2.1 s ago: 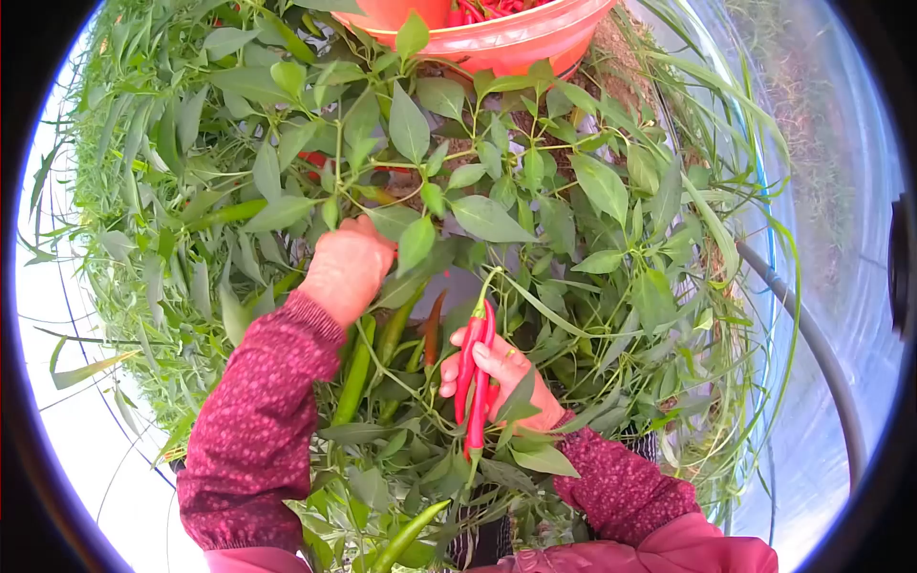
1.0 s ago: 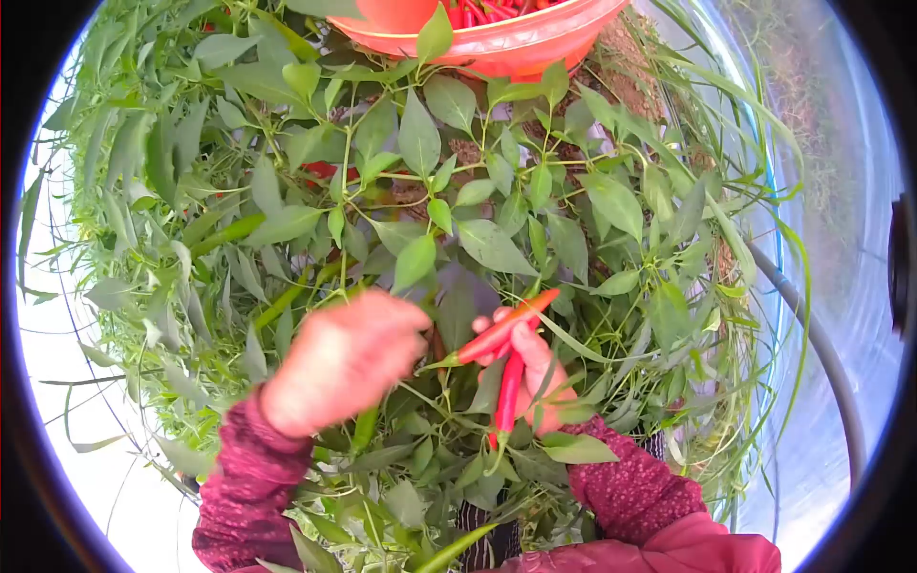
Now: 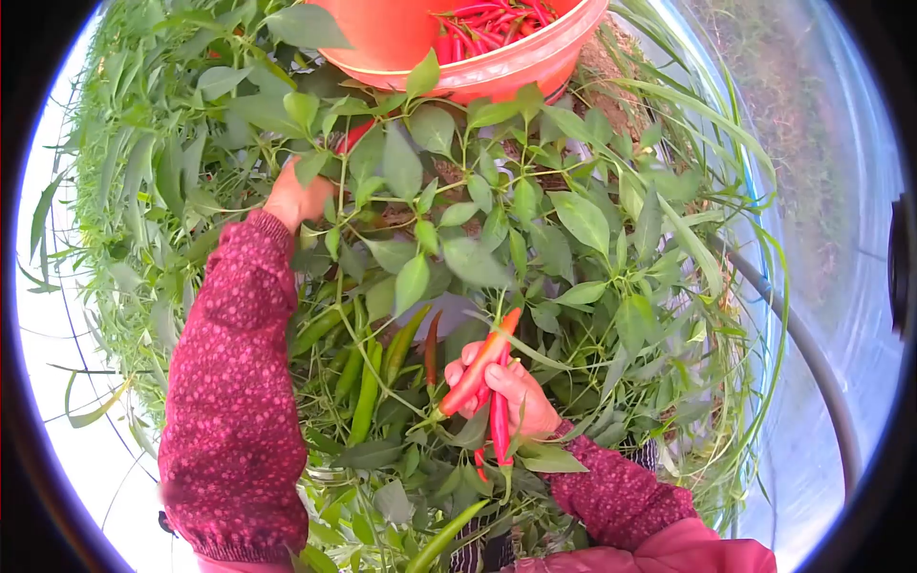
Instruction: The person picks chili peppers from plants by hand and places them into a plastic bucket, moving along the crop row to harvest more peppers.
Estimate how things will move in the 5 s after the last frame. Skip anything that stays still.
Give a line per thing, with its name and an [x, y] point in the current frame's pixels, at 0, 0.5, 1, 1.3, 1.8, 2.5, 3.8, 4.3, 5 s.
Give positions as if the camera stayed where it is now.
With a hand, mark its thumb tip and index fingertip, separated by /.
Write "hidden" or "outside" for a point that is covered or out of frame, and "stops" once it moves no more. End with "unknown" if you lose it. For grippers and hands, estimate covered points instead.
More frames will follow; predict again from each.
bunch of red chili peppers: [491, 390] [478, 402] [482, 377] [491, 364] [495, 352] [484, 363] [459, 358] [453, 372] [437, 379]
orange-red chili pepper: [480, 364] [474, 376] [493, 355] [501, 339] [504, 330] [491, 340] hidden hidden hidden
long red chili pepper: [352, 138] [440, 354] [474, 348] [482, 336] [487, 327] [474, 337] [452, 337] [440, 359] [426, 370]
small red chili pepper: hidden hidden hidden hidden hidden [343, 127] [441, 420] [288, 245] [296, 224]
left hand: [330, 186]/[334, 178] [409, 427]/[392, 422] [440, 429]/[416, 410] [288, 180]/[291, 174] [318, 160]/[318, 154] [317, 157]/[311, 154] [422, 404]/[418, 366] [282, 259]/[284, 252] [305, 222]/[303, 216]
right hand: [491, 367]/[462, 359] [475, 397]/[442, 358] [473, 375]/[453, 348] [483, 354]/[459, 333] [488, 342]/[470, 325] [475, 351]/[458, 332] [446, 370]/[434, 340] [446, 363]/[435, 347] [435, 370]/[426, 358]

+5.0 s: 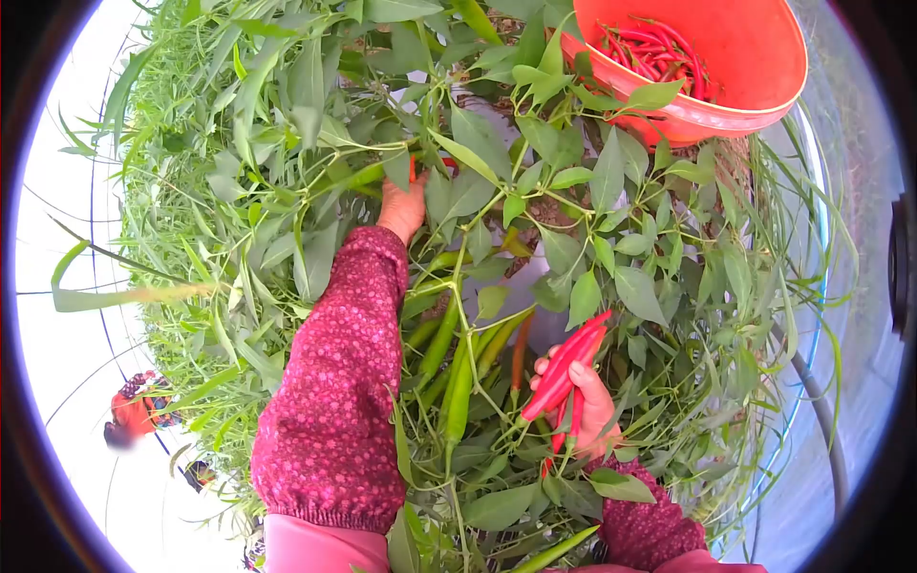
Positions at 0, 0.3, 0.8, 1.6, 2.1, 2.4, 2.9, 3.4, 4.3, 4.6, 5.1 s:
bunch of red chili peppers: [567, 375] [574, 370] [703, 446] hidden hidden hidden hidden hidden hidden hidden hidden
long red chili pepper: [560, 364] [567, 358] [701, 433] hidden hidden hidden hidden hidden hidden hidden hidden
tall foxtail grass stalk: hidden hidden [176, 314] [176, 314] [176, 314] [179, 325] [206, 371] [225, 457] [243, 462] [232, 455] [369, 452]
left hand: [426, 172]/[421, 165] [425, 172]/[414, 171] [387, 250]/[389, 229] [369, 517]/[335, 428] [342, 484]/[318, 441] [237, 393]/[225, 378] [244, 410]/[240, 386] [267, 465]/[265, 458] [272, 479]/[281, 470] [259, 477]/[262, 475] [368, 489]/[375, 463]
right hand: [575, 366]/[553, 352] [580, 358]/[559, 346] [687, 452]/[702, 407] [813, 476]/[807, 368] [367, 476]/[376, 430] [386, 482]/[384, 442] [385, 465]/[387, 441] [223, 442]/[225, 435] [321, 518]/[343, 478] [349, 543]/[362, 506] [399, 535]/[407, 523]

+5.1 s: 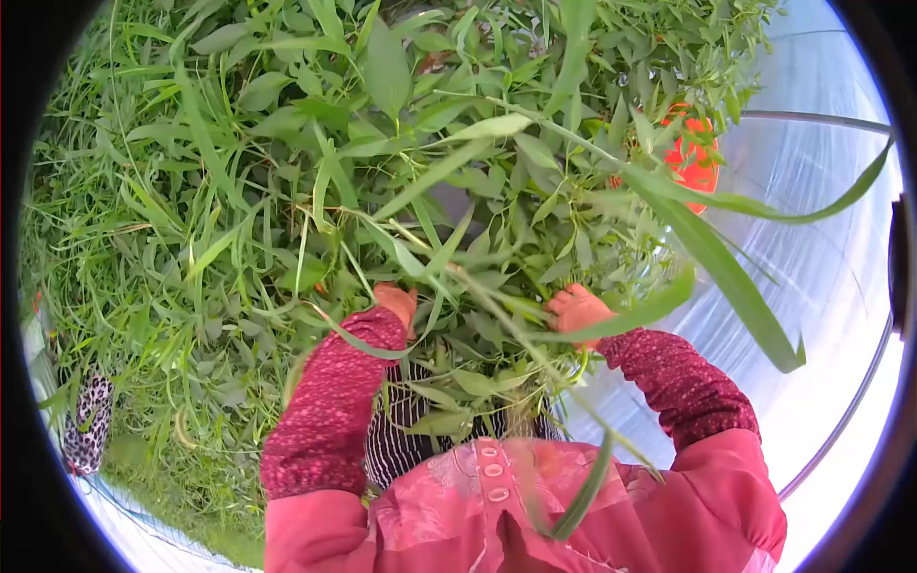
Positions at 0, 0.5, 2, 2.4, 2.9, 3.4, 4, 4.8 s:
tall foxtail grass stalk: [458, 272] [452, 234] [371, 142] [428, 161] [428, 161] [525, 128] hidden hidden
left hand: [403, 329]/[404, 297] [437, 372]/[438, 362] [255, 208]/[259, 192] [238, 266]/[226, 252] [249, 302]/[243, 299] [450, 121]/[451, 82] outside [251, 65]/[238, 79]
right hand: [563, 331]/[554, 324] [505, 356]/[478, 330] [536, 351]/[540, 351] [553, 372]/[555, 364] [557, 375]/[560, 354] [581, 363]/[577, 344] [649, 312]/[638, 289] [657, 37]/[636, 11]

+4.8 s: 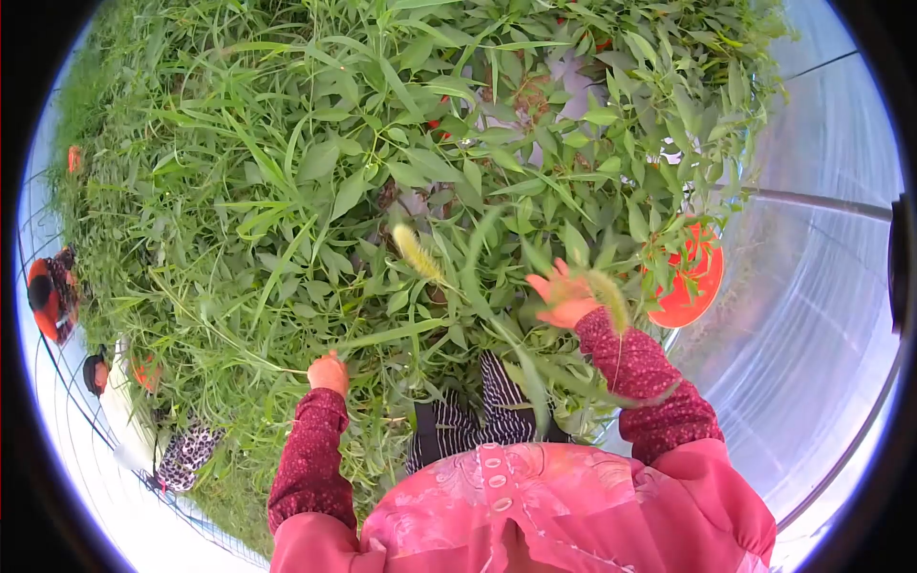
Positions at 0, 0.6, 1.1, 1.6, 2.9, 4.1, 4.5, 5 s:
left hand: [337, 359]/[333, 360] [323, 368]/[322, 372] [346, 337]/[343, 339] [410, 73]/[414, 52] [419, 69]/[421, 69] [440, 59]/[445, 58] [442, 65]/[444, 63] [438, 79]/[443, 79]
right hand: [543, 309]/[537, 279] [589, 320]/[583, 301] [570, 288]/[570, 273] [452, 125]/[452, 119] [408, 141]/[400, 117] [443, 119]/[448, 100] [441, 120]/[444, 106] [456, 102]/[462, 100]

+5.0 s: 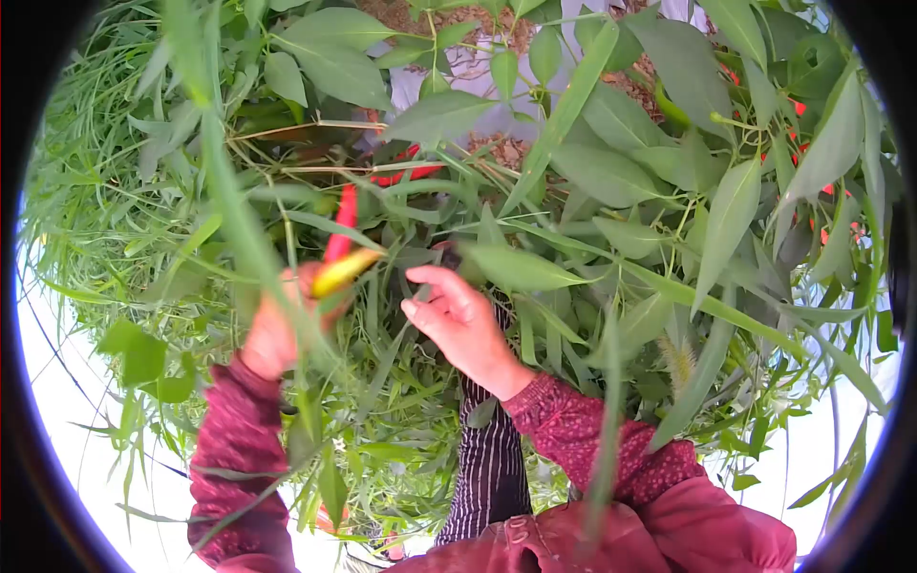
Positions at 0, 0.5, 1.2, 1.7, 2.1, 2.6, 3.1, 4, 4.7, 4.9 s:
bunch of red and yellow chili peppers: [341, 251] [512, 247] [525, 260] [496, 266] [490, 251] [465, 246] [495, 265] [477, 286] [453, 293] [454, 286]
pair of red chili peppers: [405, 170] [405, 170] [413, 167] [383, 128] [383, 172] [454, 243] hidden hidden hidden hidden
left hand: [342, 289]/[349, 271] [462, 308]/[466, 262] [396, 170]/[393, 156] [391, 149]/[389, 135] [381, 185]/[382, 160] [451, 290]/[433, 272] [405, 265]/[398, 236] [371, 252]/[366, 235] [392, 220]/[380, 208] [390, 227]/[380, 212]
right hand: [406, 310]/[414, 273] [500, 238]/[476, 230] [555, 256]/[494, 269] [518, 251]/[469, 261] [493, 231]/[471, 231] [444, 274]/[450, 239] [487, 253]/[488, 247] [476, 270]/[473, 259] [449, 278]/[452, 269] [449, 275]/[450, 268]

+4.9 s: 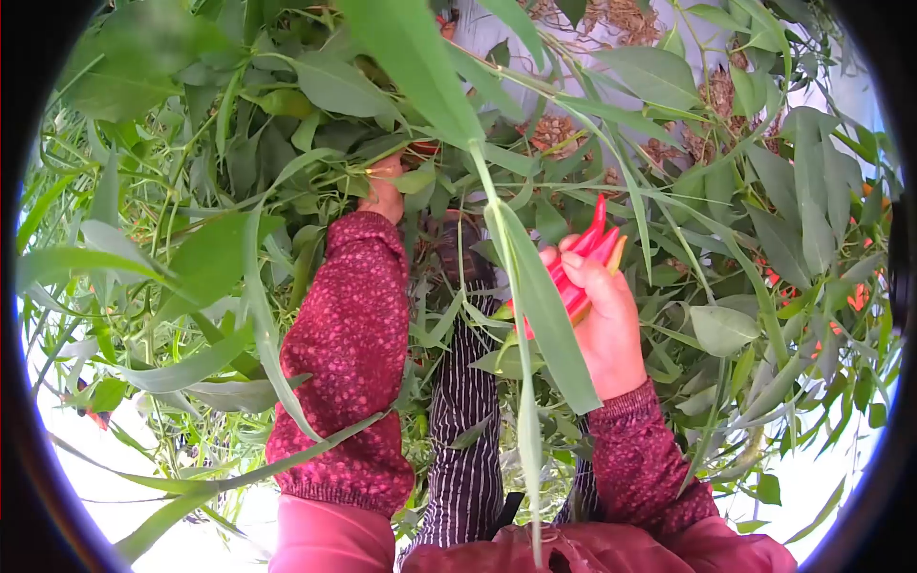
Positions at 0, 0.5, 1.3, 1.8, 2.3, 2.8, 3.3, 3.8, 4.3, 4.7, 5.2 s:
bunch of red and yellow chili peppers: [576, 275] [576, 272] [589, 252] [545, 244] [540, 253] [553, 260] [538, 296] [615, 286] [690, 329] [725, 358] [665, 397]
pair of orange-red chili peppers: hidden hidden hidden [396, 174] [369, 187] [381, 225] [410, 305] [600, 292] [686, 335] [721, 374] [663, 406]
left hand: [417, 160]/[404, 136] [403, 139]/[411, 134] [406, 125]/[408, 119] [384, 139]/[388, 128] [381, 163]/[379, 151] [351, 204]/[362, 186] [433, 268]/[440, 255] [663, 260]/[609, 202] [314, 199]/[298, 154] [301, 262]/[291, 212] [296, 275]/[309, 269]
right hand: [580, 257]/[570, 246] [589, 251]/[577, 235] [593, 231]/[580, 219] [549, 225]/[536, 212] [544, 232]/[533, 219] [557, 241]/[543, 226] [530, 283]/[514, 258] [563, 331]/[559, 253] [718, 352]/[656, 267] [774, 379]/[680, 278] [732, 377]/[666, 257]

